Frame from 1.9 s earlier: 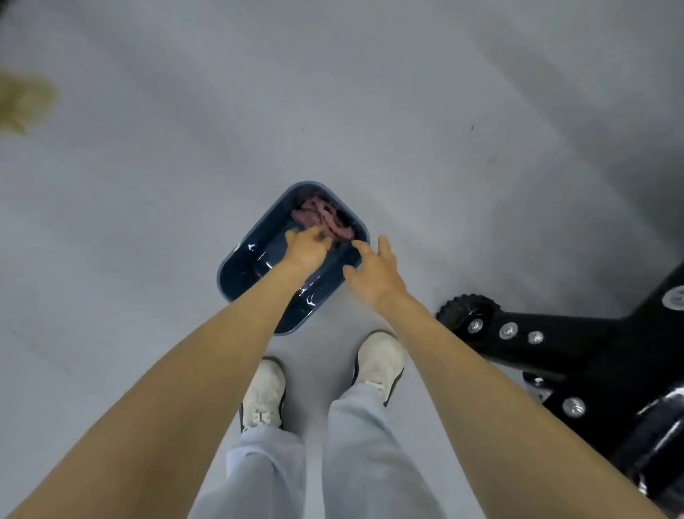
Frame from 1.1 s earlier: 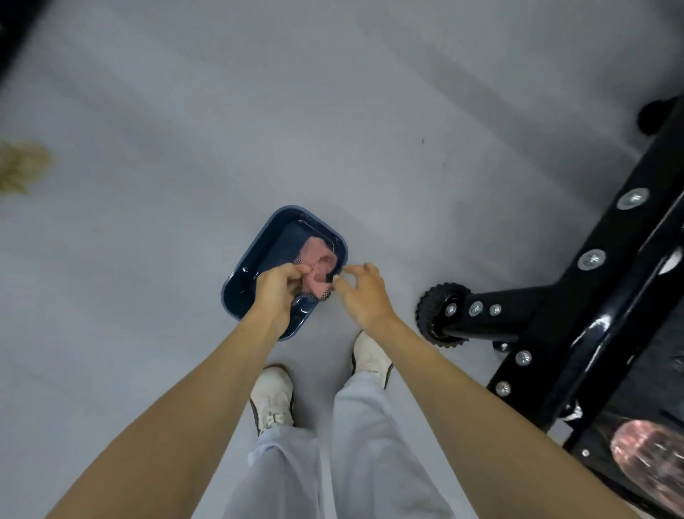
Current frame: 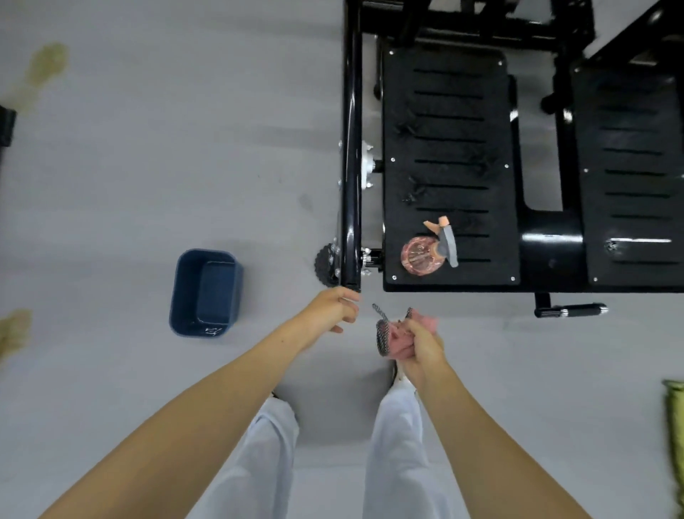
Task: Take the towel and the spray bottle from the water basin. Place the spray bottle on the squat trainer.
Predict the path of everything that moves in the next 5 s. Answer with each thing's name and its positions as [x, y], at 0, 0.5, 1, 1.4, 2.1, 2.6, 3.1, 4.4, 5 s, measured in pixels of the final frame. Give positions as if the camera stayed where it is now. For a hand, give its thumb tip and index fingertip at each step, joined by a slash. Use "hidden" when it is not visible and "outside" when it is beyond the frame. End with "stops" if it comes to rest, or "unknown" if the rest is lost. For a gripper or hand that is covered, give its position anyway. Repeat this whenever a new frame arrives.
pink towel: [403, 336] [503, 311] [526, 307] outside hidden hidden outside hidden hidden
clear pink spray bottle: [426, 254] [417, 237] [464, 237] outside hidden hidden hidden hidden hidden
left hand: [352, 315]/[361, 301] [462, 229]/[429, 237] [502, 220]/[488, 228] outside unknown
right hand: [397, 332]/[405, 320] [504, 276]/[492, 290] [531, 274]/[523, 289] outside/[683, 240] unknown

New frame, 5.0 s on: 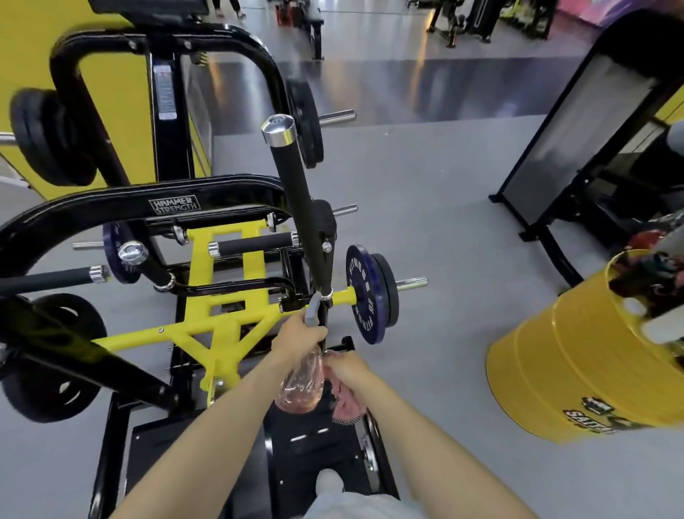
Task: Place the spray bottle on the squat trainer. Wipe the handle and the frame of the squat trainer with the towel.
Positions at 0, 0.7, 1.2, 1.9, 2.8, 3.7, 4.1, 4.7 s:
pink towel: [345, 398] [283, 330] [255, 335] [328, 317] [341, 295] [353, 320] [307, 335] [265, 325]
clear pink spray bottle: [302, 372] [207, 288] [208, 258] [240, 242] [323, 186] stops
left hand: [322, 335]/[315, 330] [234, 242]/[241, 217] [250, 205]/[248, 187] [244, 207]/[239, 201] [339, 159]/[332, 150] [304, 199]/[303, 180] [271, 302]/[268, 304] [232, 312]/[230, 315]
right hand: [322, 357]/[323, 360] [260, 266]/[269, 292] [239, 291]/[230, 304] [316, 276]/[320, 291] [330, 257]/[325, 257] [325, 279]/[332, 297] [292, 325]/[290, 325] [266, 320]/[268, 314]

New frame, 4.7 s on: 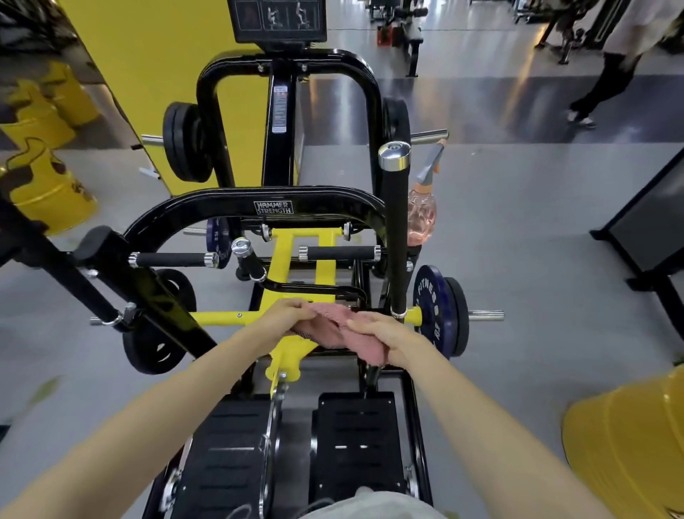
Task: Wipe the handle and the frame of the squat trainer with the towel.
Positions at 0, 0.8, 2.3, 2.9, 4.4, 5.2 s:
pink towel: [342, 332] [339, 331] [323, 340] [327, 337] [331, 346] [314, 356]
left hand: [315, 314]/[314, 316] [302, 328]/[302, 322] [298, 313]/[300, 314] [328, 301]/[336, 295] [351, 352]/[351, 343] [321, 357]/[327, 353]
right hand: [345, 327]/[345, 321] [380, 334]/[372, 304] [342, 309]/[345, 318] [343, 313]/[338, 297] [336, 305]/[323, 290] [341, 305]/[340, 289]

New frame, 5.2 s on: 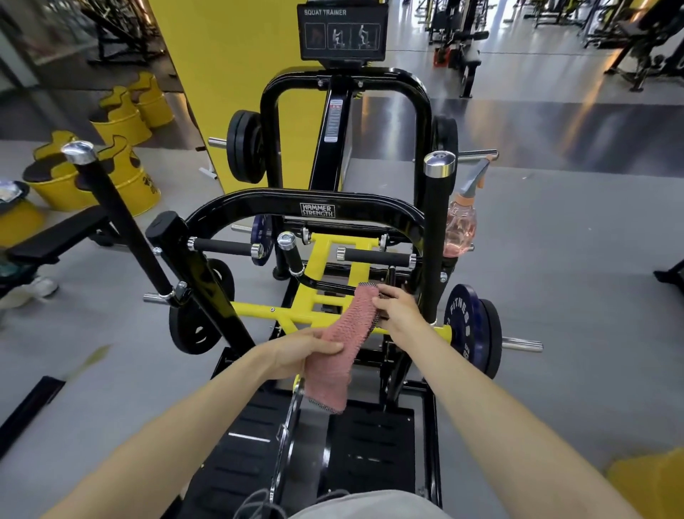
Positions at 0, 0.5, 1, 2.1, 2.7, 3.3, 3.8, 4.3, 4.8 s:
pink towel: [341, 348] [353, 331] [354, 323] [371, 299] [361, 297] [359, 278] [362, 242] [414, 149] [461, 184]
left hand: [349, 348]/[354, 347] [367, 311]/[367, 308] [363, 315]/[368, 310] [371, 283]/[375, 269] [364, 286]/[375, 281] [364, 245]/[363, 252] [368, 238]/[365, 214] [405, 159]/[396, 122] [423, 191]/[458, 172]
right hand: [372, 304]/[373, 290] [378, 342]/[357, 305] [359, 335]/[357, 311] [372, 308]/[380, 303] [364, 282]/[360, 283] [404, 234]/[361, 263] [356, 252]/[363, 226] [431, 196]/[471, 165] [431, 188]/[433, 179]

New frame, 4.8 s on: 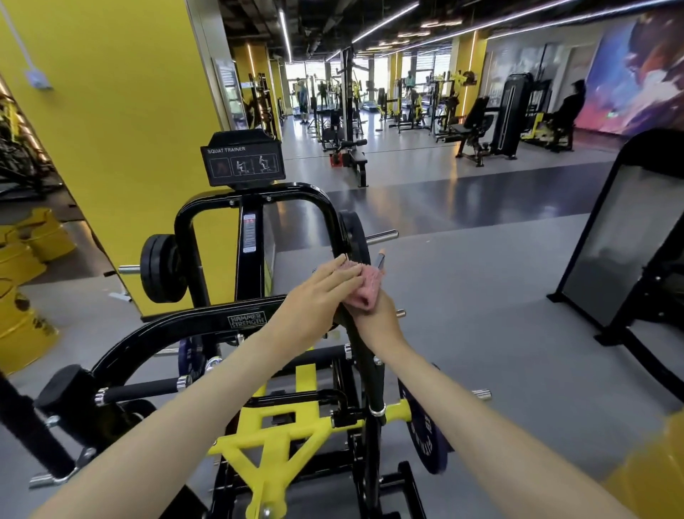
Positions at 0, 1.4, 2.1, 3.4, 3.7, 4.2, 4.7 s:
pink towel: [361, 287] [334, 311] [331, 326] [366, 422] [372, 416] [348, 371] [320, 317]
left hand: [333, 299]/[356, 278] [336, 330]/[336, 301] [323, 319]/[329, 294] [362, 416]/[362, 413] [363, 386]/[368, 394] [341, 363]/[351, 354] [318, 301]/[334, 293]

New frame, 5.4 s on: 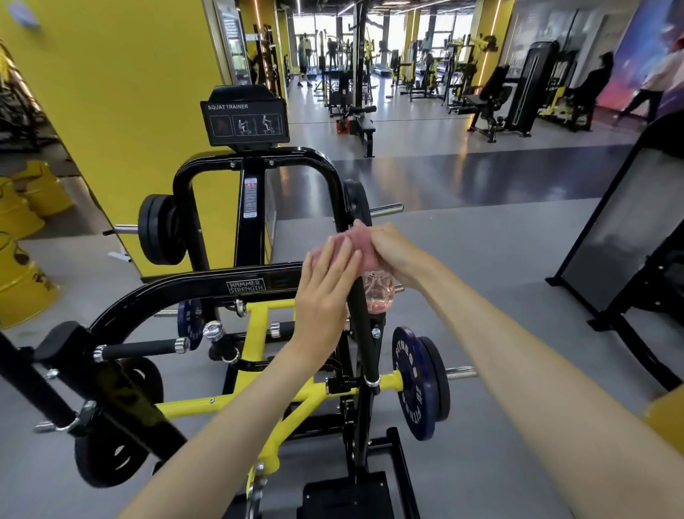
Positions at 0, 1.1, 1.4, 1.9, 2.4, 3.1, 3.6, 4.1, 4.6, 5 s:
pink towel: [353, 251] [371, 360] [371, 375] [365, 366] [356, 302] [321, 246] [333, 259] [334, 304] [360, 343] [354, 382]
left hand: [341, 274]/[353, 249] [348, 392]/[374, 369] [367, 396]/[391, 378] [355, 384]/[379, 373] [348, 318]/[367, 302] [304, 248]/[318, 212] [332, 261]/[353, 236] [327, 296]/[355, 288] [352, 339]/[368, 343] [354, 367]/[371, 371]
right hand: [350, 228]/[342, 251] [340, 241]/[335, 244] [341, 241]/[336, 242] [340, 243]/[334, 242] [339, 239]/[333, 240] [336, 239]/[345, 220] [337, 243]/[366, 208] [334, 243]/[332, 228] [342, 244]/[337, 238] [343, 244]/[336, 237]

